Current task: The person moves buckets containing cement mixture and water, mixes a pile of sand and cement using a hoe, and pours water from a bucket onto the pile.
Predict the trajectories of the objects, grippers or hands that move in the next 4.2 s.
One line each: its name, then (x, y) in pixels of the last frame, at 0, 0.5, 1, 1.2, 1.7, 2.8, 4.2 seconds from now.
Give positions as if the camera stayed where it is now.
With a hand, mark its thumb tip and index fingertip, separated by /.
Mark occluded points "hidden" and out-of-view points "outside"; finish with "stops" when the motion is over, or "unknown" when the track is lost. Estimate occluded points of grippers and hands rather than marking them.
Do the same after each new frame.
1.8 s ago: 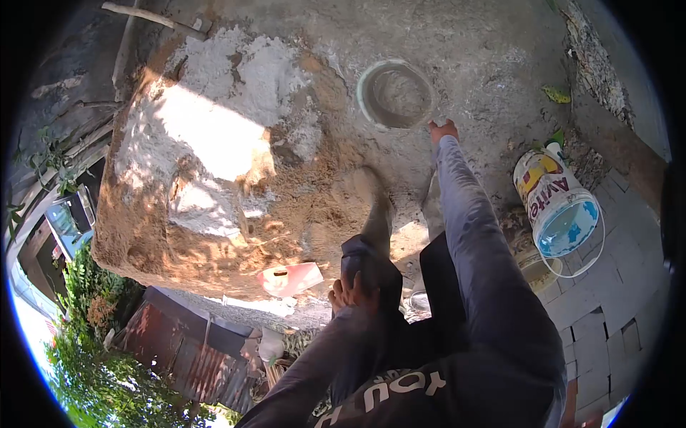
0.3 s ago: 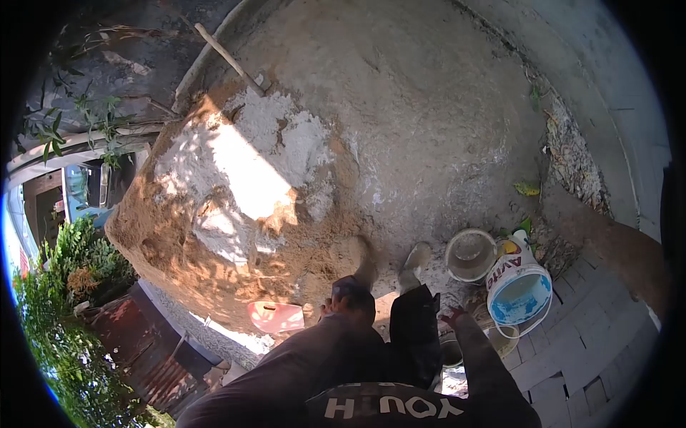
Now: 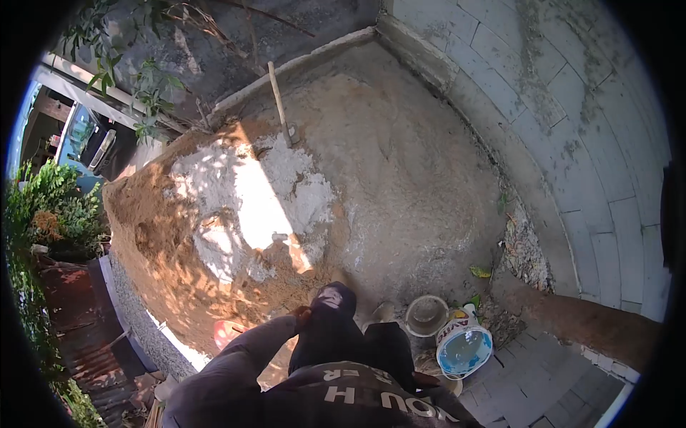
left hand: (312, 318)/(309, 313) (263, 301)/(267, 301) (262, 198)/(264, 203) (263, 142)/(264, 147) (291, 43)/(290, 46) (409, 92)/(409, 92) (367, 104)/(368, 113)
right hand: (414, 369)/(408, 373) (358, 278)/(362, 281) (367, 142)/(371, 150) (374, 106)/(379, 111) (387, 77)/(389, 82) (333, 163)/(331, 166) (314, 51)/(311, 54)

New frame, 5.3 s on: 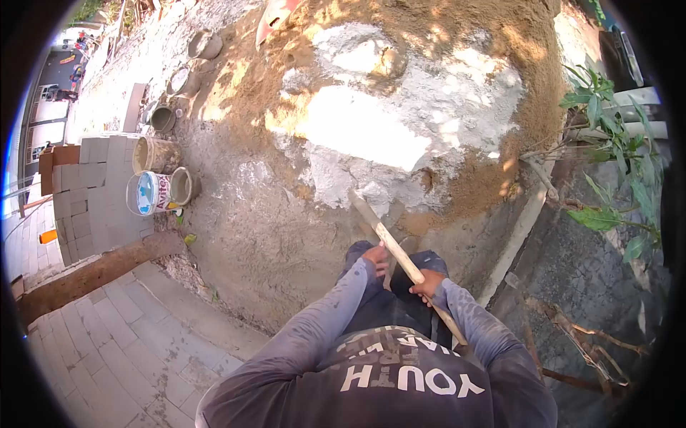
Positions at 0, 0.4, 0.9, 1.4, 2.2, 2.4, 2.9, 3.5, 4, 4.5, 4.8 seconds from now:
hoe with wooden handle: (394, 248) (376, 196) (441, 100) (435, 124) (474, 166) (456, 156) (471, 169) (503, 185) (428, 231) (483, 222) (423, 263)
left hand: (381, 244)/(382, 248) (353, 162)/(357, 168) (413, 75)/(414, 80) (443, 109)/(439, 111) (502, 258)/(494, 251) (485, 239)/(475, 232) (496, 253)/(486, 248) (480, 268)/(474, 261) (415, 300)/(411, 297) (439, 273)/(436, 267) (403, 322)/(398, 318)
right hand: (412, 290)/(416, 284) (413, 215)/(416, 210) (480, 96)/(476, 93) (431, 149)/(438, 146) (492, 220)/(491, 209) (473, 187)/(473, 184) (483, 202)/(483, 199) (495, 212)/(496, 212) (425, 238)/(427, 239) (477, 221)/(475, 227) (422, 263)/(421, 266)

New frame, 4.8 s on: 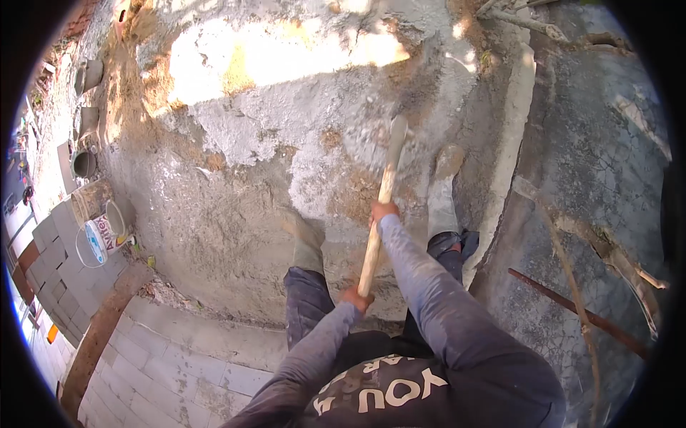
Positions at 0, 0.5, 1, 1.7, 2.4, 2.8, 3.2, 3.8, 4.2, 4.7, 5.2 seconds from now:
hoe with wooden handle: (386, 195) (458, 98) (412, 167) (377, 199) (352, 192) (252, 164) (336, 226) (306, 155) (252, 208) (218, 147) (245, 92)
left hand: (373, 296)/(365, 289) (412, 175)/(407, 167) (385, 280)/(378, 269) (383, 306)/(375, 297) (370, 288)/(365, 280) (343, 243)/(343, 246) (389, 324)/(387, 323) (360, 249)/(355, 248) (335, 302)/(339, 300) (267, 149)/(266, 147) (388, 171)/(378, 163)
right hand: (375, 199)/(376, 204) (453, 93)/(452, 100) (396, 182)/(401, 181) (365, 214)/(368, 216) (341, 201)/(346, 202) (249, 186)/(257, 172) (332, 249)/(340, 240) (302, 167)/(307, 168) (247, 235)/(254, 224) (213, 152)/(221, 150) (224, 111)/(226, 99)

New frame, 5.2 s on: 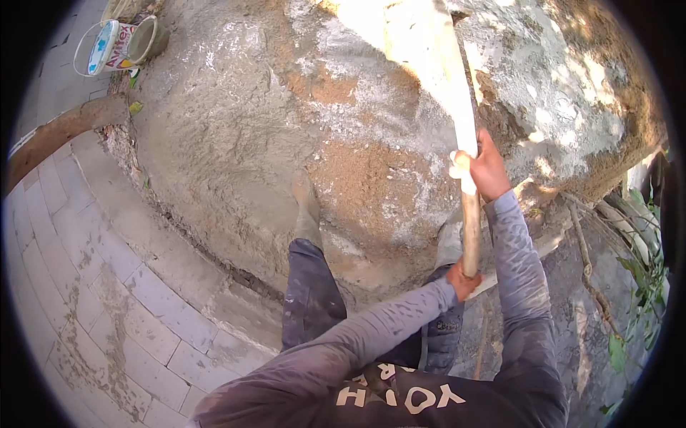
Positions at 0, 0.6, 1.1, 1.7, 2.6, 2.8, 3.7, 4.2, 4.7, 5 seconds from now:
hoe with wooden handle: (465, 134) (381, 227) (434, 163) (561, 181) (568, 216) (512, 204) (448, 118) (418, 159) (399, 148) (410, 134)
left hand: (479, 275)/(474, 261) (353, 331)/(347, 321) (400, 265)/(395, 263) (461, 264)/(454, 250) (485, 262)/(480, 248) (447, 252)/(442, 240) (399, 225)/(394, 215) (369, 290)/(366, 274) (386, 267)/(380, 260) (383, 288)/(379, 278)
right hand: (459, 143)/(463, 132) (367, 236)/(375, 232) (421, 170)/(430, 168) (547, 191)/(549, 189) (564, 211)/(563, 211) (514, 193)/(511, 196) (441, 118)/(444, 120) (384, 174)/(397, 165) (387, 162)/(391, 162) (377, 170)/(389, 162)

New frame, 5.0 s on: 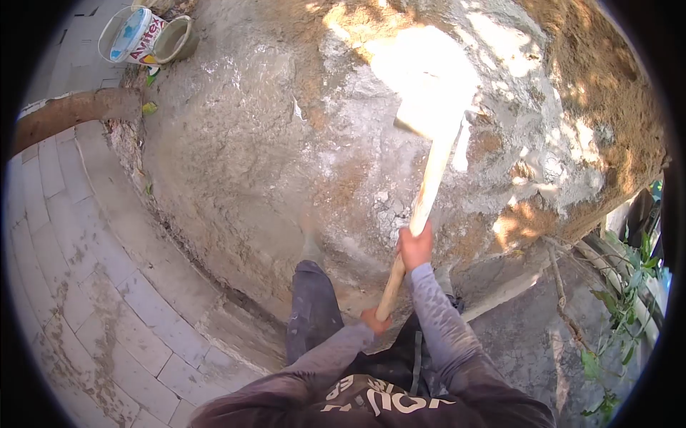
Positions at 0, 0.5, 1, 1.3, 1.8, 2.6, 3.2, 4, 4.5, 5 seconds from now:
hoe with wooden handle: (429, 190) (402, 158) (381, 131) (374, 163) (439, 159) (450, 226) (423, 228) (444, 246) (555, 225) (451, 269)
left hand: (391, 315)/(387, 307) (398, 258)/(394, 253) (361, 246)/(353, 237) (367, 254)/(359, 247) (412, 279)/(404, 273) (401, 342)/(392, 341) (384, 329)/(377, 327) (393, 321)/(386, 315) (479, 270)/(474, 260) (390, 348)/(382, 342)
right hand: (405, 220)/(413, 215) (396, 162)/(399, 165) (364, 145)/(368, 144) (366, 166)/(367, 166) (432, 177)/(441, 171) (438, 259)/(445, 255) (413, 244)/(419, 241) (436, 248)/(438, 248) (548, 227)/(549, 227) (441, 278)/(441, 277)

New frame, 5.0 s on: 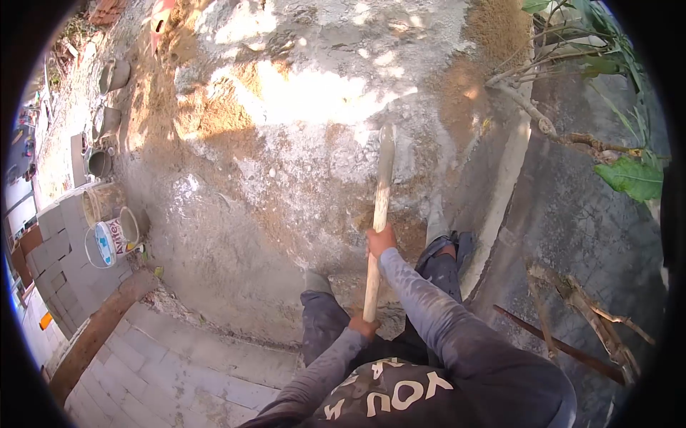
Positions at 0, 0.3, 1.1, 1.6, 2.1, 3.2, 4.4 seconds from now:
hoe with wooden handle: (381, 214) (440, 135) (422, 175) (396, 61) (362, 210) (269, 74) (267, 96)
left hand: (381, 323)/(376, 321) (416, 257)/(408, 250) (396, 311)/(386, 300) (402, 147)/(396, 146) (382, 314)/(380, 315) (311, 160)/(303, 159) (315, 179)/(307, 177)
right hand: (370, 232)/(377, 229) (422, 159)/(429, 154) (400, 205)/(411, 202) (390, 56)/(403, 55) (355, 225)/(366, 220) (261, 91)/(267, 85) (251, 100)/(257, 90)

